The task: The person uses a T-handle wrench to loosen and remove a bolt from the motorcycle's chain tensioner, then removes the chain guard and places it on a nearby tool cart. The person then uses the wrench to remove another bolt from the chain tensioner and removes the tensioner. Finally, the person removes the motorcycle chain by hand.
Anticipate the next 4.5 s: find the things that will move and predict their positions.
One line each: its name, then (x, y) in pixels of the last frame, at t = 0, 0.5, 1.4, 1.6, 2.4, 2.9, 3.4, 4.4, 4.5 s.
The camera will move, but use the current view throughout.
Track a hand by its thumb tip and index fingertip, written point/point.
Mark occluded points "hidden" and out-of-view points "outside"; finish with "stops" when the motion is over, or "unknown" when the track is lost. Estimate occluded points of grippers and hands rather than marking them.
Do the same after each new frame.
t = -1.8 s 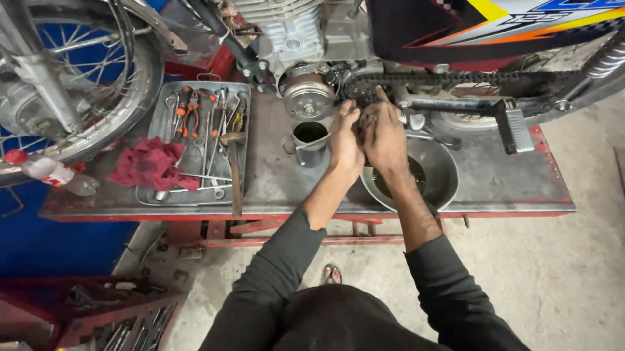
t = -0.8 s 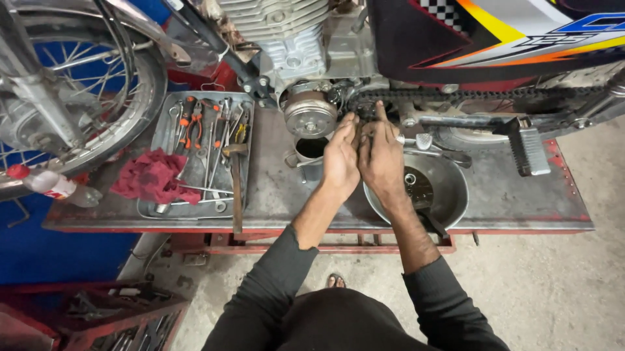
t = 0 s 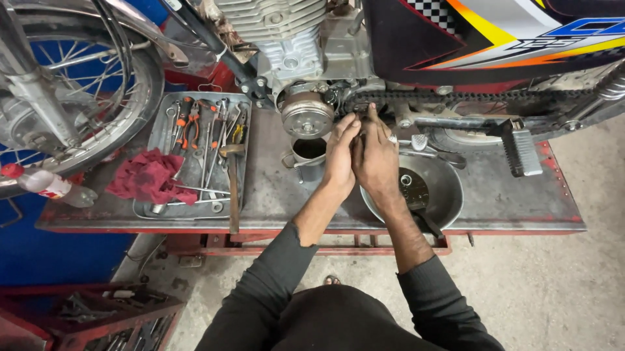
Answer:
left hand: (358, 123)/(354, 113) (360, 125)/(355, 113) (365, 129)/(355, 116) (367, 129)/(355, 116) (372, 131)/(355, 113) (369, 125)/(356, 113) stops
right hand: (359, 140)/(360, 126) (358, 141)/(362, 127) (356, 138)/(362, 125) (367, 127)/(368, 116) (372, 110)/(368, 106) (370, 114)/(369, 107) (370, 113)/(372, 108) stops

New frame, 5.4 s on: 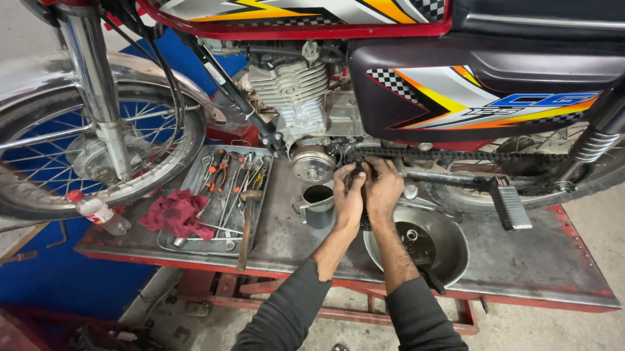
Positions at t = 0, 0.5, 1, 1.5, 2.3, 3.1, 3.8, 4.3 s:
small metal retainer plate: (360, 167) (360, 172) (391, 220) (402, 247) hidden hidden hidden hidden
left hand: (363, 173)/(353, 165) (364, 173)/(353, 164) (377, 225)/(377, 222) (394, 249)/(394, 244) (355, 171)/(346, 163) (360, 169)/(348, 154) stops
right hand: (366, 164)/(366, 160) (362, 173)/(364, 168) (391, 220)/(395, 220) (400, 248)/(408, 250) (372, 166)/(377, 161) (369, 164)/(376, 157) (364, 169)/(377, 157) (363, 168)/(376, 158)

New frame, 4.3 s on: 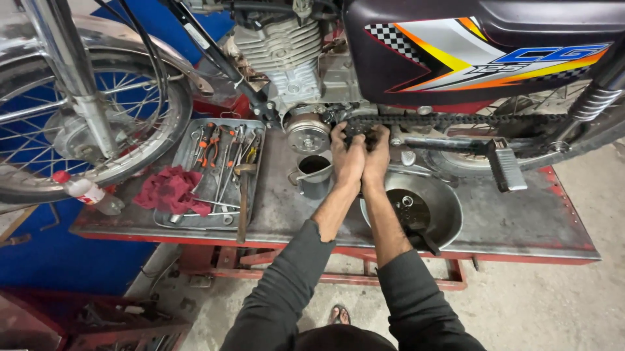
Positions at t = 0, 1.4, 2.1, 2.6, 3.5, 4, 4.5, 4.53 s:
left hand: (362, 135)/(345, 124) (362, 140)/(342, 126) (365, 136)/(341, 127) (364, 137)/(341, 129) (354, 139)/(357, 137) stops
right hand: (361, 136)/(374, 125) (369, 132)/(371, 127) (369, 134)/(372, 129) (367, 132)/(371, 128) (366, 127)/(367, 116) (363, 131)/(363, 116) (358, 131)/(367, 122) (359, 132)/(367, 121)

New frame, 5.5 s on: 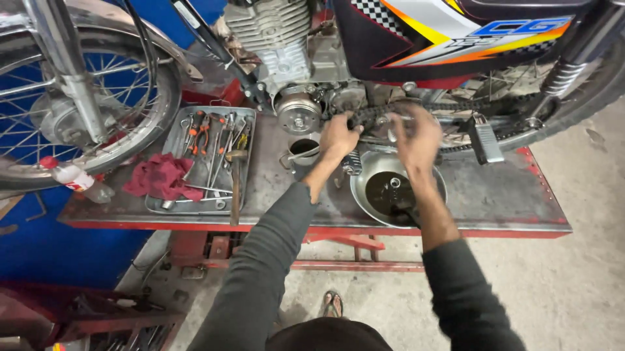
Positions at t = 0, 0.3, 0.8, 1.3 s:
small dark sprocket: (363, 120) (363, 121) (383, 144) (392, 200)
left hand: (358, 126)/(352, 116) (360, 128)/(353, 117) (366, 131)/(359, 121) (366, 130)/(362, 126)
right hand: (393, 114)/(398, 108) (387, 142)/(388, 141) (379, 137)/(380, 136) (383, 197)/(389, 196)

